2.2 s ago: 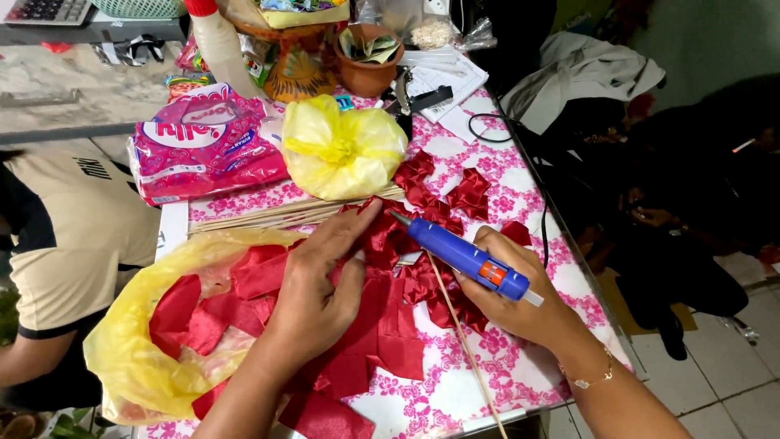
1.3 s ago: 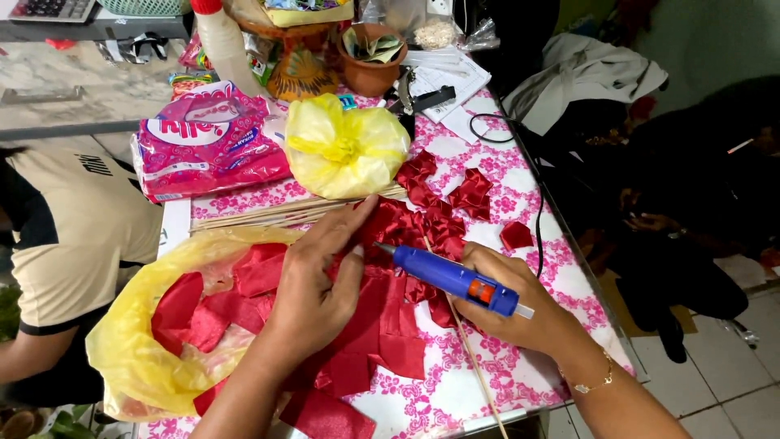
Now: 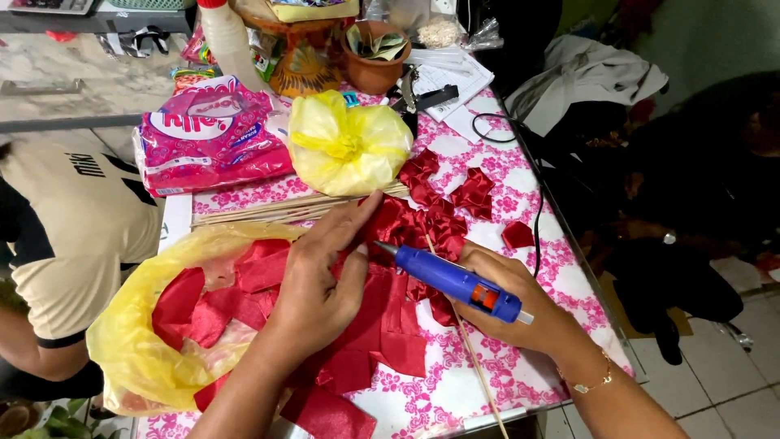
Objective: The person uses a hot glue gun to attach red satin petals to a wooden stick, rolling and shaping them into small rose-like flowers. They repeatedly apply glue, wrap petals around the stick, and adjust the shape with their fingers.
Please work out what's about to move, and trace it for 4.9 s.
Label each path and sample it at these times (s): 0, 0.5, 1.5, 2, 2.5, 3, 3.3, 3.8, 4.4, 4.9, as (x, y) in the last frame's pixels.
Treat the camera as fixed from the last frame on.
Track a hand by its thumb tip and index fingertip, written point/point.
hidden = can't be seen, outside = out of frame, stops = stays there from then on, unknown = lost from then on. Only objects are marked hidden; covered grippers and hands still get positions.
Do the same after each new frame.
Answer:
blue hot glue gun: (456, 282) (461, 278) (596, 258) (551, 274) (568, 289) stops
wooden stick with red satin rosebud: (464, 332) (464, 332) (464, 332) (464, 332) (464, 332) (510, 308) (484, 284) (481, 281) (479, 283) (484, 287)
red satin petal: (384, 223) (382, 221) (369, 216) (370, 219) (370, 220) (361, 225) (347, 225) (354, 227) (353, 235) (362, 245)
left hand: (359, 247)/(380, 191) (355, 247)/(378, 191) (346, 242)/(356, 181) (348, 245)/(361, 185) (345, 251)/(357, 189) (344, 254)/(355, 177) (333, 255)/(335, 163) (333, 250)/(314, 155) (328, 254)/(308, 156) (324, 276)/(292, 152)
right hand: (451, 289)/(463, 290) (453, 292)/(465, 286) (571, 289)/(588, 256) (555, 301)/(562, 258) (443, 292)/(456, 296) (482, 269)/(484, 276) (423, 264)/(423, 258) (428, 264)/(434, 260) (420, 271)/(427, 266) (424, 277)/(433, 270)

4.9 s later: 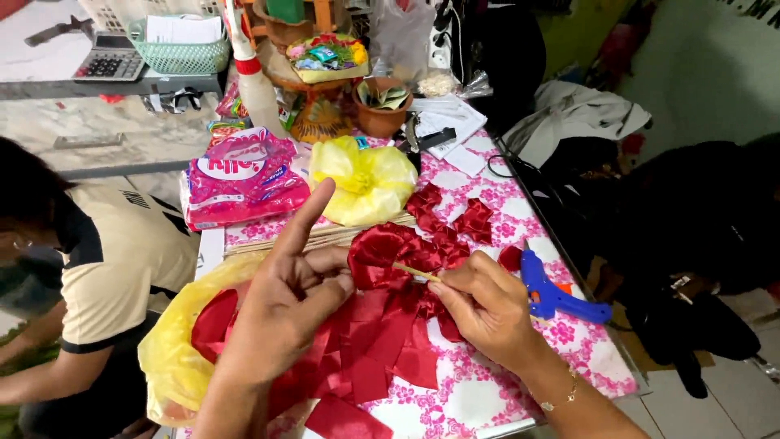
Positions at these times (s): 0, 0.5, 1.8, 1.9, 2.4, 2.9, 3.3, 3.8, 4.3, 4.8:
wooden stick with red satin rosebud: (485, 298) (465, 312) (448, 351) (449, 354) (449, 367) (445, 363) (442, 366) stops
red satin petal: (381, 256) (355, 273) (359, 276) (359, 280) (363, 288) (370, 290) (368, 295) (363, 305) (370, 304) (378, 304)
left hand: (352, 281)/(326, 184) (353, 282)/(293, 195) (356, 302)/(309, 253) (359, 310)/(306, 259) (371, 320)/(303, 271) (376, 317)/(311, 271) (373, 319)/(316, 275) (366, 325)/(315, 292) (370, 325)/(319, 292) (383, 326)/(328, 278)
right hand: (433, 287)/(440, 280) (420, 307)/(423, 302) (407, 329)/(397, 317) (410, 332)/(395, 320) (404, 350)/(422, 338) (415, 343)/(419, 344) (416, 344)/(415, 346) (414, 351)/(412, 349) (410, 356)/(413, 351) (418, 367)/(423, 350)

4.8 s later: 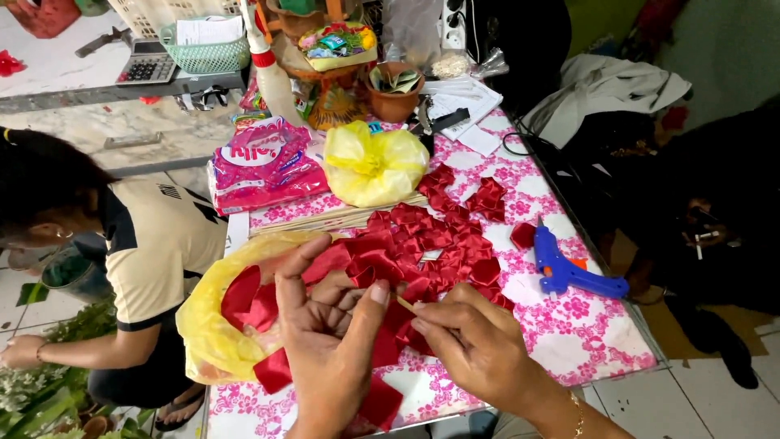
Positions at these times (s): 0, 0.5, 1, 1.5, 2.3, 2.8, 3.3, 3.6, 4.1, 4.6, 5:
wooden stick with red satin rosebud: (441, 332) (440, 342) (451, 398) outside (494, 427) (482, 396) (474, 394) (469, 396) (463, 402) stops
red satin petal: (375, 268) (393, 281) (433, 362) (477, 401) (478, 357) (450, 345) (443, 352) (437, 352) (433, 364) stops
left hand: (380, 288)/(330, 245) (404, 310)/(340, 247) (447, 382)/(382, 307) (489, 412)/(437, 367) (495, 372)/(499, 360) (470, 359)/(470, 348) (472, 364)/(464, 354) (457, 358)/(463, 346) (459, 377)/(468, 354) (460, 380)/(466, 359) (448, 370)/(457, 364)
right hand: (416, 328)/(419, 311) (429, 339)/(433, 323) (437, 391)/(437, 384) (463, 414)/(444, 378) (478, 399)/(472, 394) (473, 387)/(465, 392) (462, 381)/(458, 377) (455, 382)/(457, 381) (448, 390)/(446, 381) (451, 396)/(445, 392) (448, 395)/(446, 397)

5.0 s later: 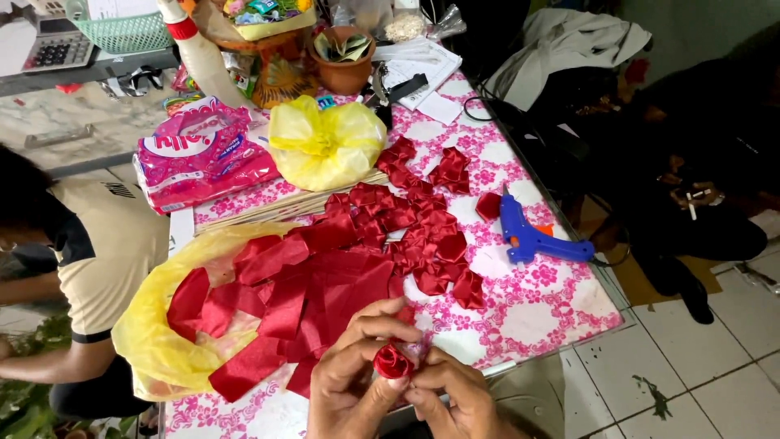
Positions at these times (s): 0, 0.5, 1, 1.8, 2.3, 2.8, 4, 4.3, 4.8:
blue hot glue gun: (531, 238) (531, 238) (531, 238) (531, 238) (531, 238) (531, 238) (521, 232) (547, 215) (513, 223)
wooden stick with red satin rosebud: (419, 398) (417, 384) (465, 354) (481, 307) (464, 333) (451, 345) (433, 306) stops
red satin petal: (391, 361) (384, 340) (473, 269) hidden hidden hidden hidden hidden hidden
red satin petal: hidden hidden hidden (385, 217) (403, 248) (418, 249) (341, 223) (328, 222) (369, 236)
left hand: (402, 372)/(413, 362) (401, 358)/(416, 341) (399, 262)/(399, 229) (383, 228)/(394, 220) (409, 251)/(397, 250) (430, 272)/(417, 260) (335, 237)/(340, 202) (330, 238)/(331, 198) (370, 248)/(378, 213)
right hand: (411, 390)/(411, 391) (410, 385)/(406, 383) (465, 342)/(458, 329) (453, 270)/(451, 259) (439, 299)/(434, 281) (436, 318)/(434, 307) (548, 268)/(536, 221) (552, 248)/(555, 225) (497, 252)/(500, 231)

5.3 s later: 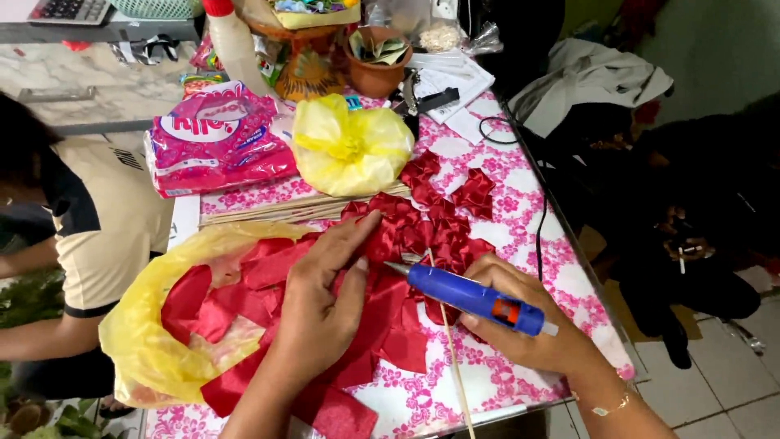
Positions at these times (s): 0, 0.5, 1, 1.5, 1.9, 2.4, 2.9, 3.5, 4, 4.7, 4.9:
blue hot glue gun: (473, 298) (462, 307) (458, 309) (456, 309) (461, 306) (468, 299) (478, 288) (480, 289) (470, 303) (466, 308) (470, 301)
left hand: (364, 265)/(374, 211) (359, 270)/(378, 214) (362, 273)/(381, 215) (360, 270)/(377, 213) (358, 269)/(373, 210) (360, 272)/(378, 210) (364, 276)/(388, 217) (366, 276)/(389, 218) (358, 274)/(381, 213) stops
right hand: (462, 319)/(466, 306) (453, 324)/(461, 298) (450, 327)/(462, 302) (449, 329)/(465, 302) (451, 326)/(466, 304) (460, 316)/(479, 302) (468, 304)/(487, 296) (468, 305)/(490, 296) (461, 322)/(483, 307) (458, 328)/(472, 292) (463, 326)/(480, 303)

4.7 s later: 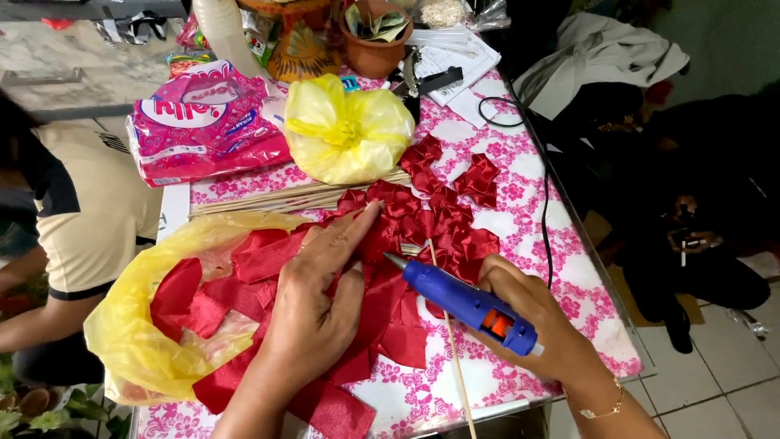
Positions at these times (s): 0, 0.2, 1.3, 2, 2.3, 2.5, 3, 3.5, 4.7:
blue hot glue gun: (468, 306) (472, 299) (464, 312) (471, 308) (482, 292) (485, 292) (476, 309) (548, 253) (567, 288)
wooden stick with red satin rosebud: (451, 333) (451, 333) (451, 333) (451, 333) (451, 333) (451, 333) (451, 333) (451, 333) (500, 353)
red satin petal: (377, 240) (377, 240) (376, 239) (380, 242) (387, 247) (384, 245) (383, 248) (375, 245) (381, 258)
left hand: (353, 270)/(375, 204) (353, 273)/(377, 205) (352, 269)/(370, 205) (356, 273)/(376, 207) (363, 275)/(386, 212) (363, 273)/(382, 209) (359, 271)/(380, 213) (353, 269)/(368, 205) (368, 292)/(367, 200)
right hand: (459, 325)/(474, 287) (464, 323)/(483, 299) (460, 326)/(464, 296) (465, 322)/(471, 293) (468, 304)/(484, 286) (468, 309)/(478, 289) (476, 328)/(482, 293) (563, 284)/(568, 248) (494, 315)/(485, 314)

